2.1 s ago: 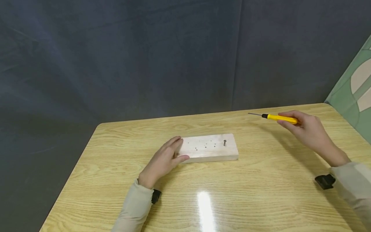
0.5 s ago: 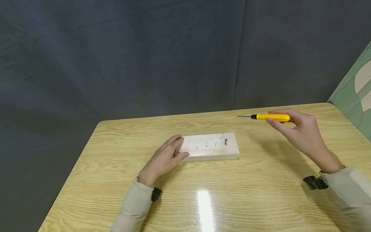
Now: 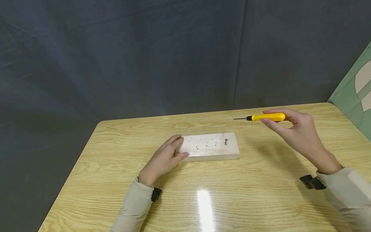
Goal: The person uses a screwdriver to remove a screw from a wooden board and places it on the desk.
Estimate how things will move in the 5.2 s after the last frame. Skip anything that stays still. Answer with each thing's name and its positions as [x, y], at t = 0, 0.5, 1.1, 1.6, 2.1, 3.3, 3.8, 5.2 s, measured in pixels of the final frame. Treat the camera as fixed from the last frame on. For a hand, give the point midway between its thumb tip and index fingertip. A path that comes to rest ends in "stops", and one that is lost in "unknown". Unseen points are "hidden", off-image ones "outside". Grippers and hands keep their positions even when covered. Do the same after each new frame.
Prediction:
yellow-handled screwdriver: [258, 117] [254, 120] [245, 125] [240, 126] [239, 126] [233, 125] [231, 125] [230, 126]
left hand: [188, 154] [188, 154] [188, 154] [188, 155] [188, 154] [188, 154] [188, 154] [191, 145]
right hand: [269, 118] [262, 118] [250, 124] [244, 125] [244, 126] [235, 123] [234, 122] [230, 122]

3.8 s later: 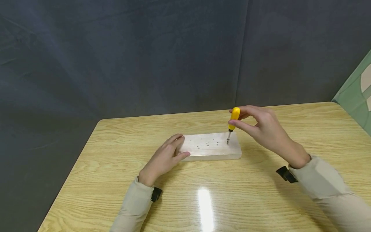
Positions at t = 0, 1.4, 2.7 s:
left hand: [188, 154] [192, 145] [192, 145]

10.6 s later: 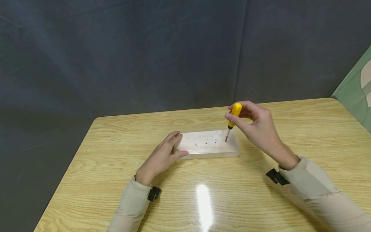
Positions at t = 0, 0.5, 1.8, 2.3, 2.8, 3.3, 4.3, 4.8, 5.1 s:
left hand: [190, 142] [190, 146] [188, 151] [188, 152] [188, 151] [190, 150] [189, 151] [189, 151] [190, 146]

